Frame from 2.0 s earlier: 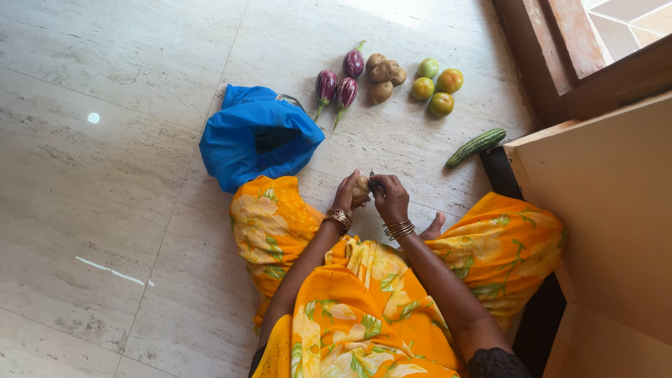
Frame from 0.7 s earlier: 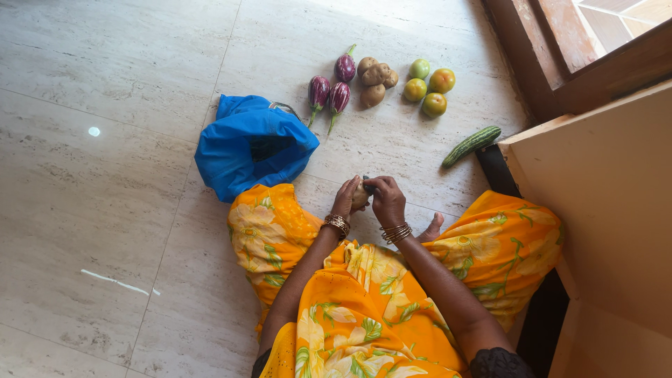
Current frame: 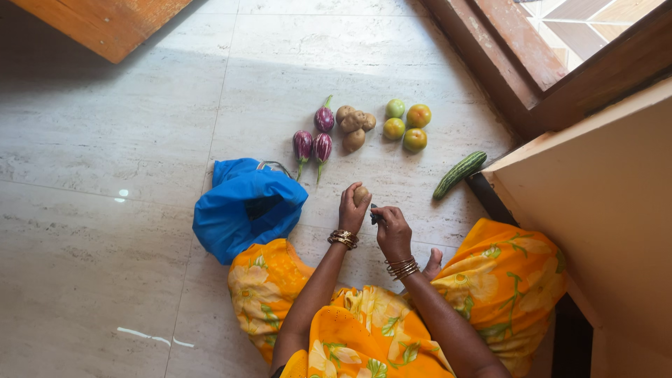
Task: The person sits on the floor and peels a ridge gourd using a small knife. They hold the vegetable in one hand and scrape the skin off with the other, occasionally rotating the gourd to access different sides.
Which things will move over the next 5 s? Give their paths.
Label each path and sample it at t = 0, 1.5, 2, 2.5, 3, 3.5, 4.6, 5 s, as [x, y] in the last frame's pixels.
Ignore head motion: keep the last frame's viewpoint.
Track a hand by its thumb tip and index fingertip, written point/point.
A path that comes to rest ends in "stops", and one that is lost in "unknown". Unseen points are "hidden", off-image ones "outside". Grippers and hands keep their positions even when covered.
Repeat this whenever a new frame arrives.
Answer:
brown potato: [361, 195] [378, 146] stops
small dark scraper: [375, 216] [370, 224] [366, 225] [367, 224] [370, 231] [365, 239] stops
dark green tapered gourd: hidden hidden hidden [274, 199] [239, 228] [332, 244] [363, 242] [360, 251]
left hand: [370, 195]/[359, 183] outside [277, 192]/[274, 180] [266, 203]/[272, 194] [236, 221]/[223, 208] [314, 235]/[336, 233] [348, 228]/[360, 219] [346, 234]/[361, 226]
right hand: [379, 218]/[375, 210] [373, 225]/[366, 218] [369, 225]/[363, 218] [369, 224]/[363, 218] [373, 232]/[366, 225] [367, 236]/[360, 229] [363, 264]/[351, 260] [366, 235]/[359, 233]

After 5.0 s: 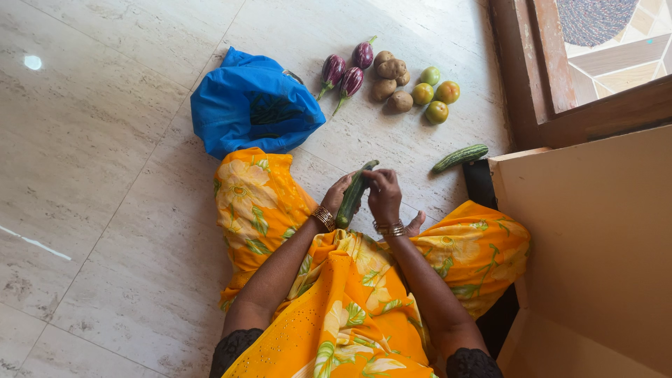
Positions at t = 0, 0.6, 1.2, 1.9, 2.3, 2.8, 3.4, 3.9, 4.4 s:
small dark scraper: [366, 181] [375, 170] [378, 171] [364, 183] [353, 201] [378, 179] [363, 202] [350, 215] [355, 206]
dark green tapered gourd: [353, 195] [356, 196] [357, 198] [353, 193] [348, 186] [362, 197] [355, 190] [338, 177] [339, 179]
left hand: [346, 175]/[361, 172] [349, 176]/[363, 176] [358, 179]/[366, 178] [350, 176]/[360, 178] [341, 170]/[349, 172] [357, 180]/[369, 187] [348, 174]/[360, 181] [327, 166]/[339, 164] [326, 168]/[336, 165]
right hand: [370, 179]/[365, 174] [379, 171]/[377, 163] [382, 173]/[379, 164] [370, 186]/[365, 177] [360, 202]/[353, 194] [384, 179]/[381, 170] [367, 203]/[362, 195] [353, 214]/[350, 206] [358, 208]/[355, 201]

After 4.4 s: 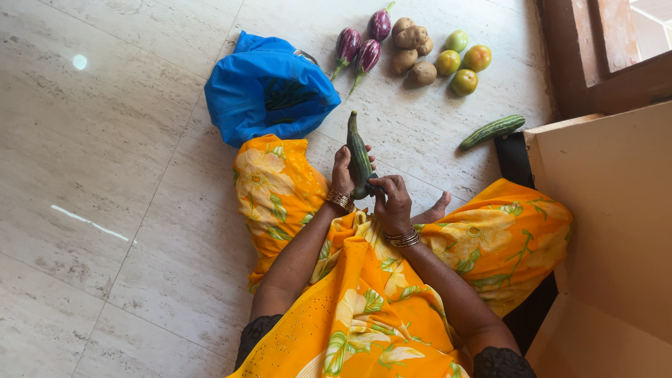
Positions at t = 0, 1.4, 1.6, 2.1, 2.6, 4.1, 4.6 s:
small dark scraper: [374, 187] [411, 151] [403, 155] [378, 168] [371, 181] [389, 169] [398, 159]
dark green tapered gourd: [358, 158] [390, 180] [387, 176] [364, 159] [356, 156] [377, 168] [383, 174]
left hand: [344, 147]/[354, 143] [386, 167]/[396, 174] [383, 164]/[392, 170] [351, 149]/[364, 148] [338, 147]/[357, 146] [371, 157]/[383, 159] [377, 162]/[390, 159]
right hand: [377, 189]/[373, 181] [415, 152]/[414, 143] [409, 156]/[406, 147] [385, 175]/[379, 166] [375, 189]/[370, 180] [394, 172]/[389, 164] [404, 165]/[400, 154]

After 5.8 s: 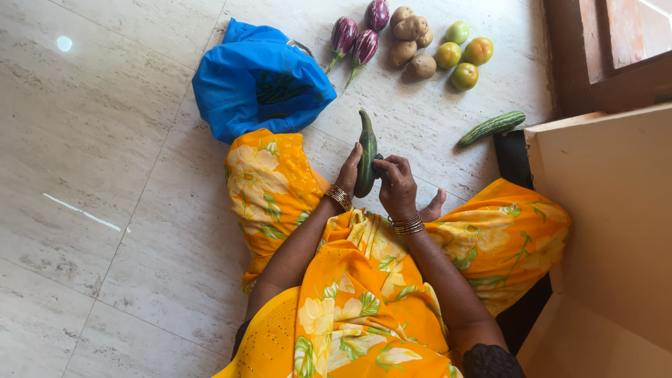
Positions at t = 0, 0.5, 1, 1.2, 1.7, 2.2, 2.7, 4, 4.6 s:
small dark scraper: [377, 165] [366, 178] [366, 189] [364, 186] [371, 173] [384, 164] [403, 154] [386, 161] [380, 166]
dark green tapered gourd: [366, 155] [359, 152] [356, 149] [360, 150] [371, 149] [378, 154] [383, 163] [378, 160] [378, 150]
left hand: [355, 143]/[373, 148] [343, 140]/[365, 150] [341, 137]/[361, 145] [349, 139]/[365, 144] [356, 140]/[371, 145] [364, 146]/[379, 142] [379, 158]/[386, 152] [372, 147]/[382, 150] [381, 150]/[385, 141]
right hand: [384, 172]/[377, 162] [371, 188]/[361, 177] [367, 201]/[353, 190] [369, 193]/[361, 185] [378, 179]/[374, 170] [389, 170]/[386, 161] [409, 158]/[409, 147] [392, 168]/[388, 156] [453, 137]/[470, 130]

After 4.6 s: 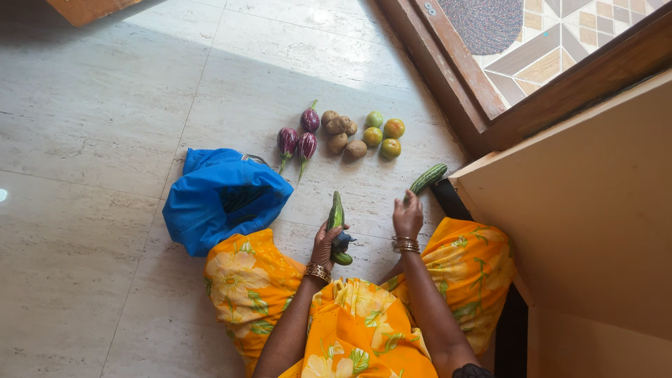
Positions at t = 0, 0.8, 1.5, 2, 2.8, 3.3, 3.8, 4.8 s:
small dark scraper: [342, 242] [343, 244] [336, 240] [349, 199] [332, 237] [336, 229] [336, 254] [356, 212]
light green striped gourd: [426, 178] [404, 153] stops
left hand: [339, 227]/[340, 218] [341, 229]/[341, 217] [334, 221]/[337, 213] [335, 219]/[345, 215] [323, 217]/[337, 211] [329, 220]/[341, 216] stops
right hand: [395, 201]/[406, 192] [399, 171]/[410, 157] [341, 247]/[340, 240] [355, 202]/[353, 191] [338, 244]/[331, 234] [344, 229]/[338, 222] [346, 260]/[337, 254] [362, 213]/[359, 203]

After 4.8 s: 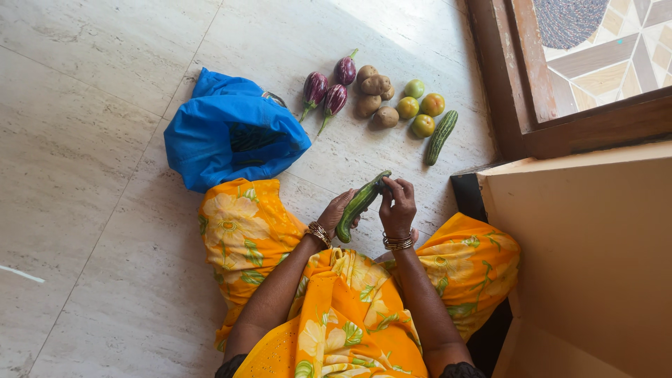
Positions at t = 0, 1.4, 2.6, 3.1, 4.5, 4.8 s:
dark green tapered gourd: [358, 204] [355, 204] [353, 207] [352, 209] stops

